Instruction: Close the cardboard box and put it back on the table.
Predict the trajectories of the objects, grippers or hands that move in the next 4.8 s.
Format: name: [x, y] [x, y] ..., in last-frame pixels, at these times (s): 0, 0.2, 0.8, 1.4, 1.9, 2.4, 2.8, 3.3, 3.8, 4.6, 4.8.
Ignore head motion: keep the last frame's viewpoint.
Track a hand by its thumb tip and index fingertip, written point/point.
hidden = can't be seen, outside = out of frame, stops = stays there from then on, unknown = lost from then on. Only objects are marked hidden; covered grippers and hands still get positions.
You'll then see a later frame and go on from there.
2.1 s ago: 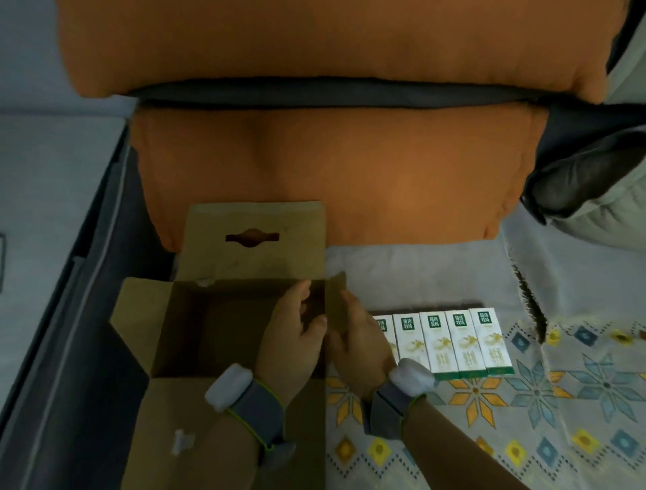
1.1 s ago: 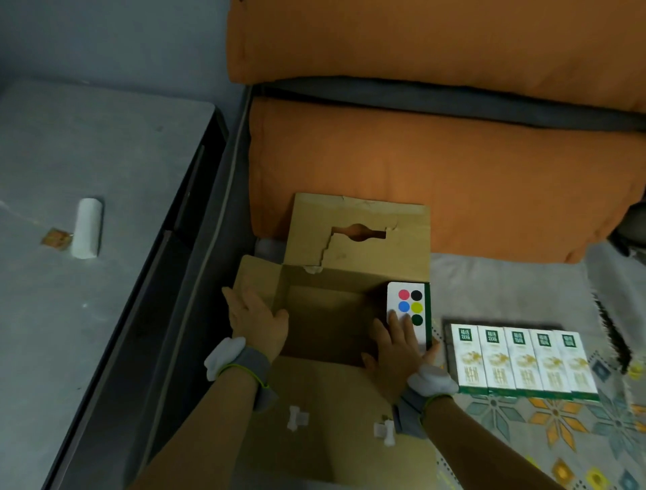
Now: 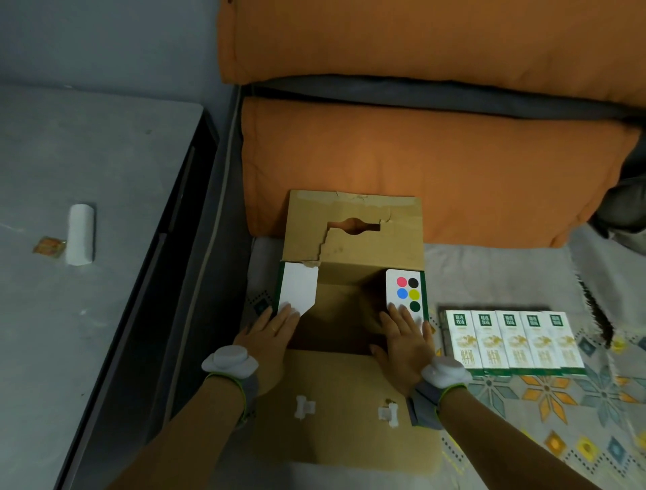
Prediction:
white and brown cardboard box: [348, 315] [350, 316] [352, 317] [351, 319] [350, 316] [351, 313] [351, 295] stops
left hand: [277, 346]/[294, 307] [279, 352]/[287, 310] [290, 354]/[307, 310] [297, 370]/[315, 323] [307, 382]/[316, 336] [301, 336]/[301, 297] [298, 284]/[294, 249] [346, 338]/[360, 294] [374, 350]/[379, 314] [363, 350]/[375, 313] [360, 356]/[370, 316]
right hand: [372, 344]/[382, 312] [372, 365]/[382, 328] [347, 473]/[328, 381] [348, 470]/[328, 381] [345, 470]/[326, 377] [353, 464]/[321, 391] [367, 359]/[356, 316] [387, 304]/[399, 264] [390, 297]/[414, 255] [416, 207]/[440, 187] [420, 228]/[432, 206]

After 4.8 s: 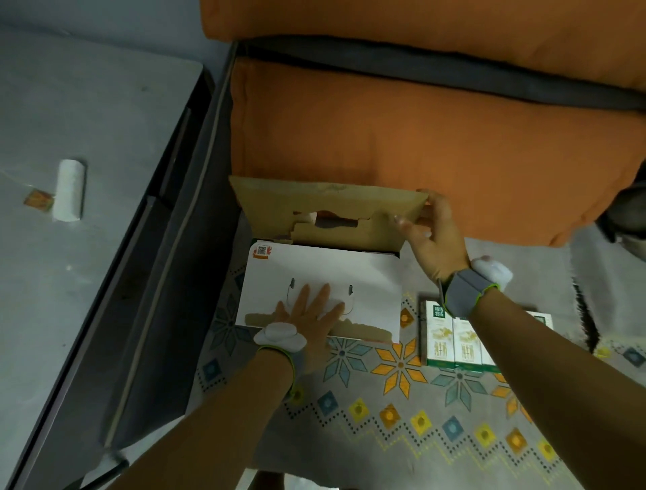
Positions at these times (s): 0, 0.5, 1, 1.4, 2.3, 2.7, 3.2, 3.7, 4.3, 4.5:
white and brown cardboard box: [323, 273] [317, 282] [315, 283] [318, 287] [323, 287] [321, 290] [297, 252] [108, 228] outside outside
left hand: [327, 337]/[342, 299] [309, 348]/[317, 309] [308, 349]/[312, 313] [311, 346]/[315, 314] [293, 301]/[272, 255] [301, 307]/[266, 253] [272, 283]/[208, 215] [73, 244]/outside outside outside
right hand: [396, 214]/[414, 191] [376, 291]/[375, 268] [381, 306]/[372, 277] [375, 314]/[366, 284] [336, 311]/[369, 271] [334, 314]/[372, 268] [321, 278]/[363, 209] [135, 257]/[183, 171] outside outside

